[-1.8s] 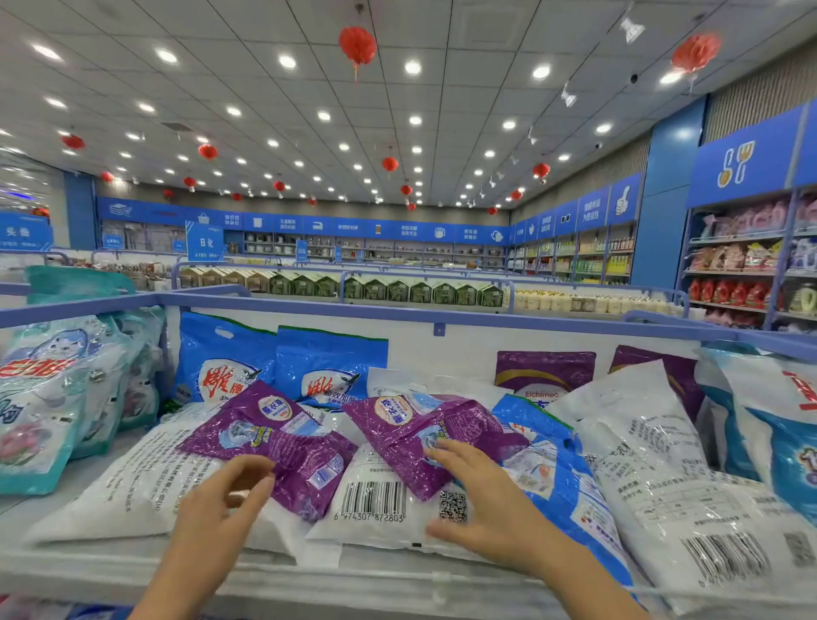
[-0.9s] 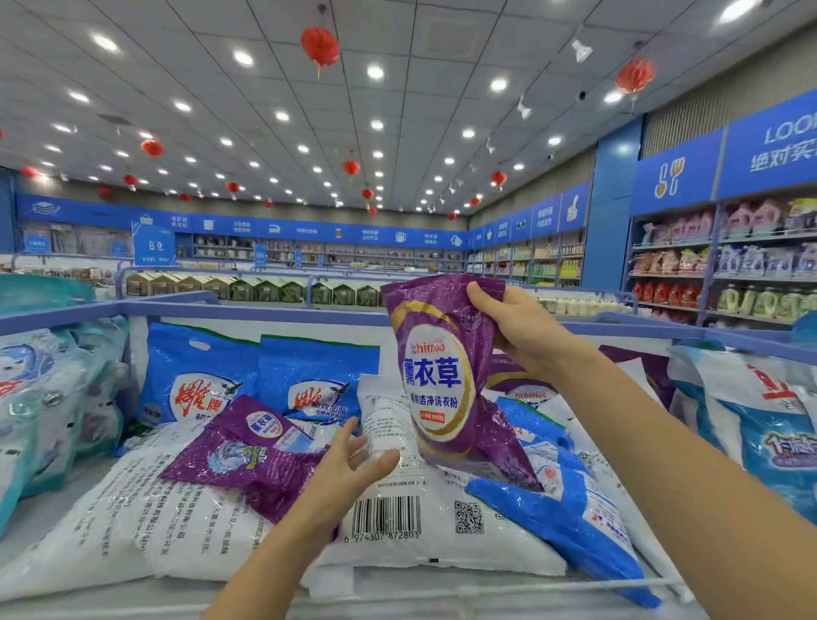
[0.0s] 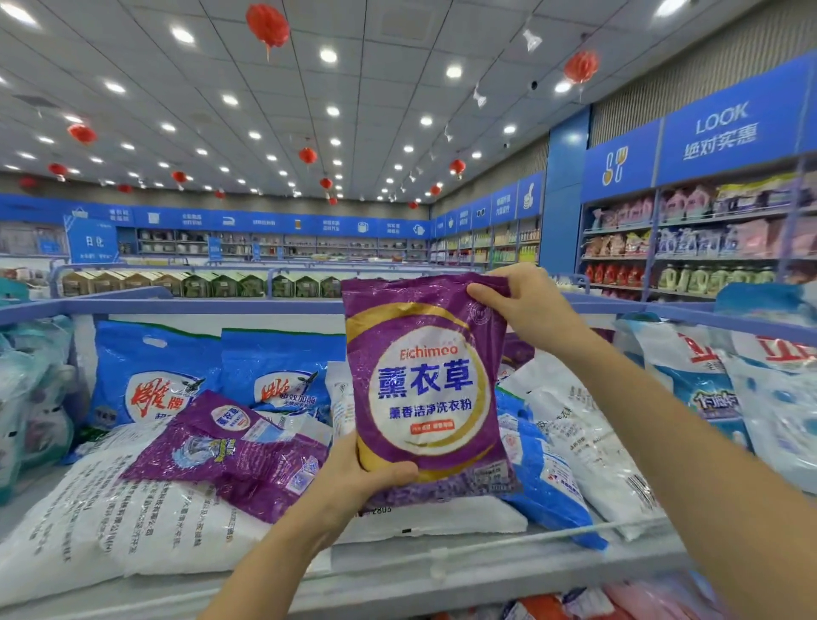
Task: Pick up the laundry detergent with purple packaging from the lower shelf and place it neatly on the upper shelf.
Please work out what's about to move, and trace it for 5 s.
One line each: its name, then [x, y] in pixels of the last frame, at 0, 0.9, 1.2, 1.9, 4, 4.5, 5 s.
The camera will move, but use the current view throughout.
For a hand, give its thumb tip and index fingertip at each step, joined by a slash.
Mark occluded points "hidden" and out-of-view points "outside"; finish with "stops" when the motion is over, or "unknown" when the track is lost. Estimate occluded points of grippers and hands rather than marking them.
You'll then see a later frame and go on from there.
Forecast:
purple lavender detergent bag: [428, 387] [553, 362] [623, 368] [652, 375] [574, 378] stops
white washing powder bag: [590, 441] [590, 441] [590, 441] [590, 441] hidden hidden [578, 413]
left hand: [429, 478]/[411, 426] [579, 430]/[519, 392] [598, 320]/[528, 281] [680, 277]/[657, 289] unknown
right hand: [465, 286]/[476, 311] [598, 391]/[572, 395] [641, 401]/[625, 394] [665, 401]/[647, 388] [606, 380]/[597, 396] [619, 387]/[608, 394] [616, 379]/[617, 368]

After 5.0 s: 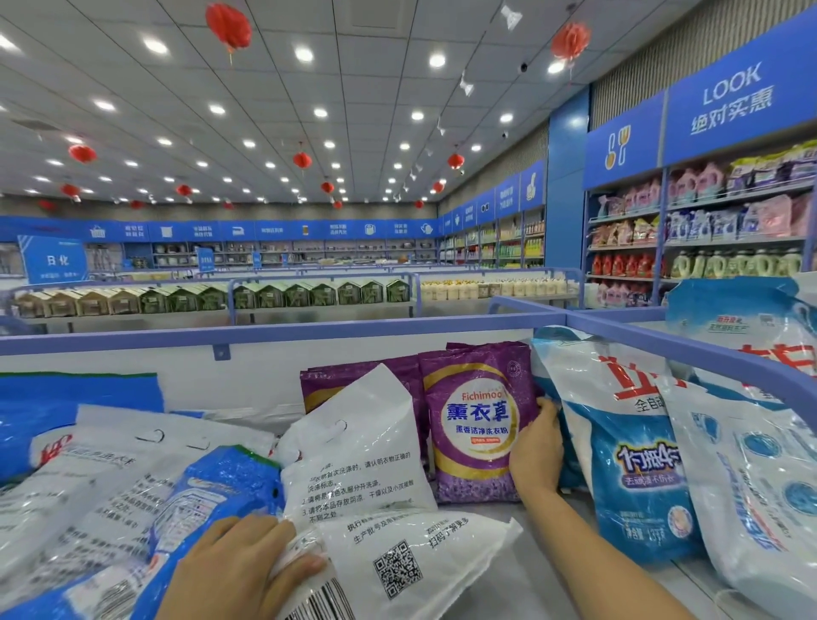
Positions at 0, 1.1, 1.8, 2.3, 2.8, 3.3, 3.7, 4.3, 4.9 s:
blue detergent bag with green stripe: [198, 518] [177, 571] [122, 500] [177, 466] [177, 467] [190, 492] [213, 444] [217, 459] [193, 475]
white washing powder bag: [370, 511] [389, 529] [406, 465] stops
left hand: [322, 517]/[295, 564] [204, 552]/[192, 555] unknown
right hand: [532, 416]/[538, 400] [386, 491]/[416, 440] [240, 425]/[254, 352] [197, 280]/[238, 296] [162, 267]/[216, 281] [200, 299]/[255, 281] [323, 325]/[319, 331] [310, 354]/[301, 377] [256, 509]/[299, 456]

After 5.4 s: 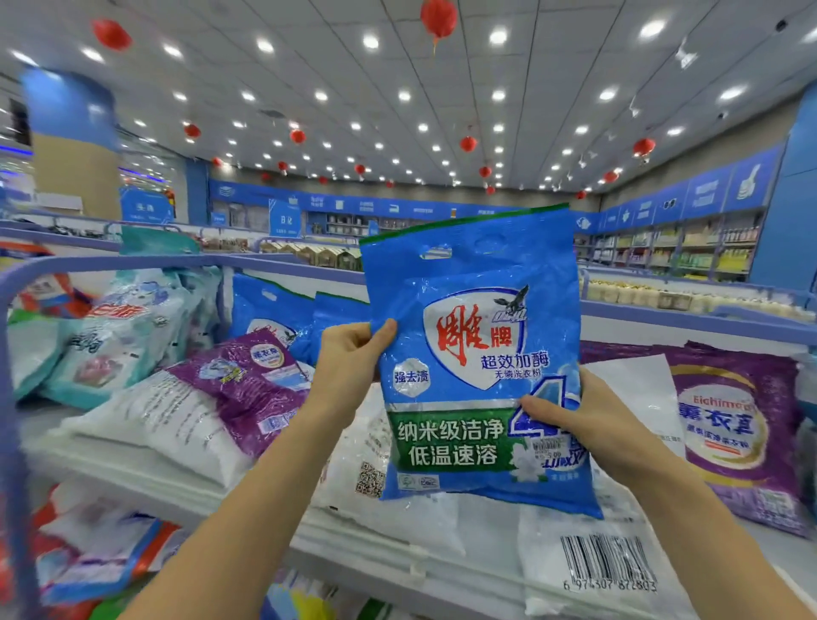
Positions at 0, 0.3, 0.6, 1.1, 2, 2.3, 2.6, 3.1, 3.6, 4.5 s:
purple lavender detergent bag: [249, 384] [249, 384] [249, 384] [263, 400] [257, 398] [253, 404] [246, 394] [317, 344] [375, 340] [776, 444]
blue detergent bag with green stripe: [479, 358] [380, 305] [295, 261] [288, 255] [260, 305] [254, 306] [254, 306] [254, 306] [254, 306] hidden
left hand: [392, 321]/[402, 344] [326, 320]/[337, 339] [240, 284]/[240, 296] [246, 392]/[274, 369] [248, 396]/[262, 363] [253, 382]/[261, 365] [281, 352]/[246, 347] [239, 284]/[262, 285] [332, 354]/[361, 355] [727, 487]/[706, 461]
right hand: [518, 399]/[521, 374] [430, 337]/[454, 331] [356, 302]/[377, 294] [336, 283]/[351, 276] [274, 341]/[309, 346] [312, 314]/[339, 305] [208, 388]/[254, 347] [351, 345]/[330, 347] [479, 309]/[437, 318] outside

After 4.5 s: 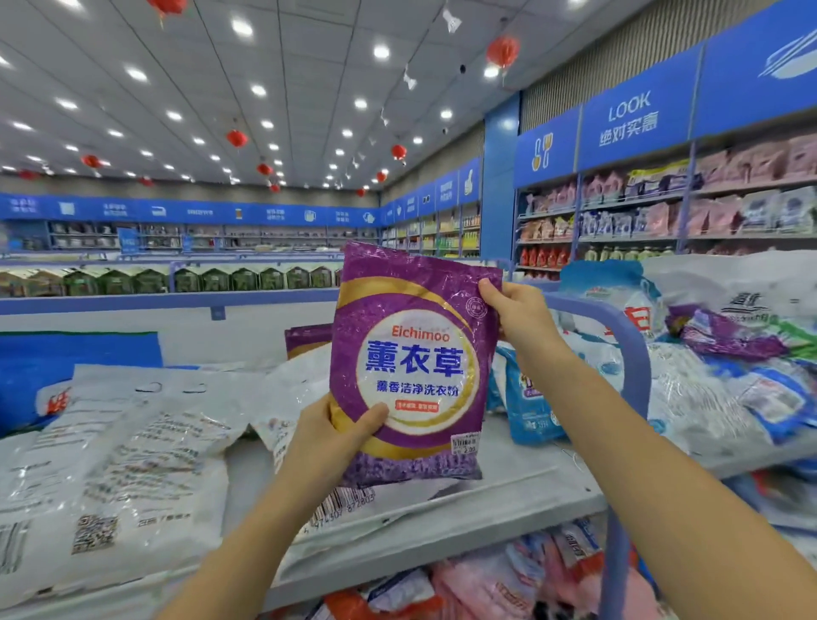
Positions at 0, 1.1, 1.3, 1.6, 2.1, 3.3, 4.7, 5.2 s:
purple lavender detergent bag: [411, 367] [447, 376] [443, 371] [440, 374] [441, 372] [436, 368] [451, 381] [451, 381]
white washing powder bag: [319, 447] [319, 447] [319, 447] [319, 447] [319, 447] [319, 447] [359, 303] [340, 336]
left hand: [386, 406]/[379, 392] [408, 376]/[411, 383] [403, 380]/[405, 383] [420, 381]/[406, 381] [502, 427]/[505, 408] [464, 418]/[471, 413] [326, 297]/[311, 260] [381, 366]/[358, 313]
right hand: [477, 278]/[465, 300] [474, 365]/[466, 369] [473, 355]/[471, 357] [471, 347]/[466, 358] [465, 336]/[456, 347] [435, 346]/[439, 323] [386, 326]/[393, 309] [341, 261]/[333, 272]

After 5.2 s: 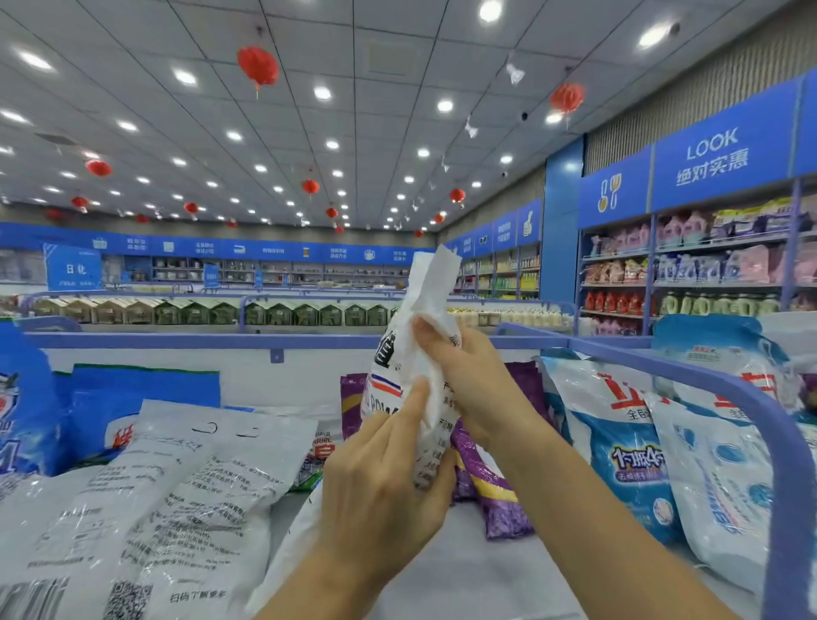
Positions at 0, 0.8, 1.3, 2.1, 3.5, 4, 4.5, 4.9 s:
white washing powder bag: [402, 403] [410, 420] [403, 444] [408, 450] [735, 425] outside outside outside
left hand: [448, 443]/[424, 376] [315, 401]/[346, 408] [318, 368]/[328, 382] [325, 448]/[328, 446] [596, 486]/[576, 481] outside outside outside
right hand: [407, 315]/[397, 325] [477, 303]/[430, 307] [477, 330]/[467, 347] [513, 308]/[491, 320] unknown

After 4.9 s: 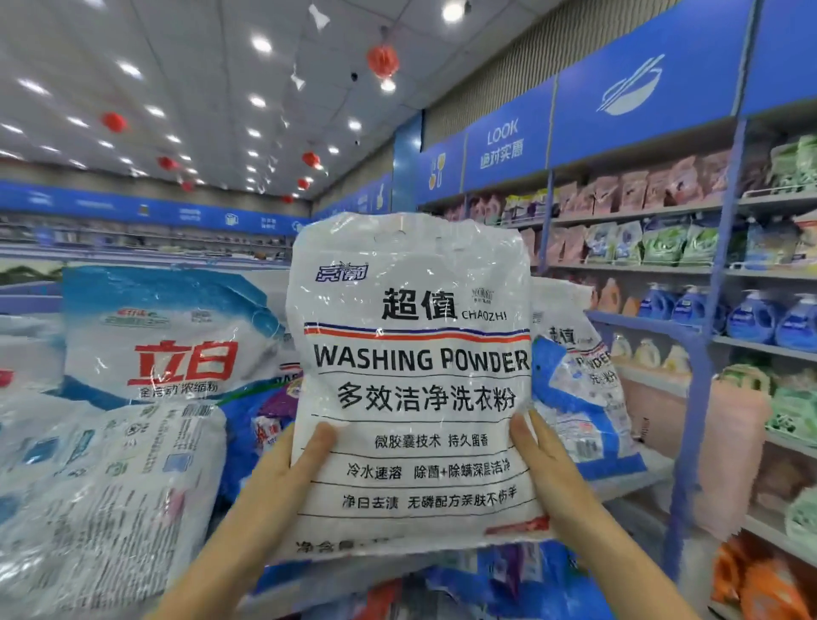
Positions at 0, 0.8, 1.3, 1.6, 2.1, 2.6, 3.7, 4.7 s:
white washing powder bag: [415, 384] [337, 255] [328, 296] [329, 295] [324, 301] [329, 318] [344, 298] [344, 298]
purple lavender detergent bag: [274, 415] [274, 415] [274, 415] [274, 415] [327, 412] [430, 353] [322, 433] [356, 490]
left hand: [327, 423]/[338, 418] [281, 284]/[281, 289] [280, 329]/[250, 306] [355, 367]/[326, 309] [339, 359]/[320, 308] [352, 387]/[340, 333] [301, 479]/[288, 443] [369, 611]/[334, 547]
right hand: [517, 416]/[514, 387] [392, 290]/[400, 286] [382, 321]/[400, 306] [355, 460]/[335, 395] [365, 396]/[351, 383] [447, 269]/[443, 287] [378, 363]/[383, 327] [343, 388]/[341, 366]

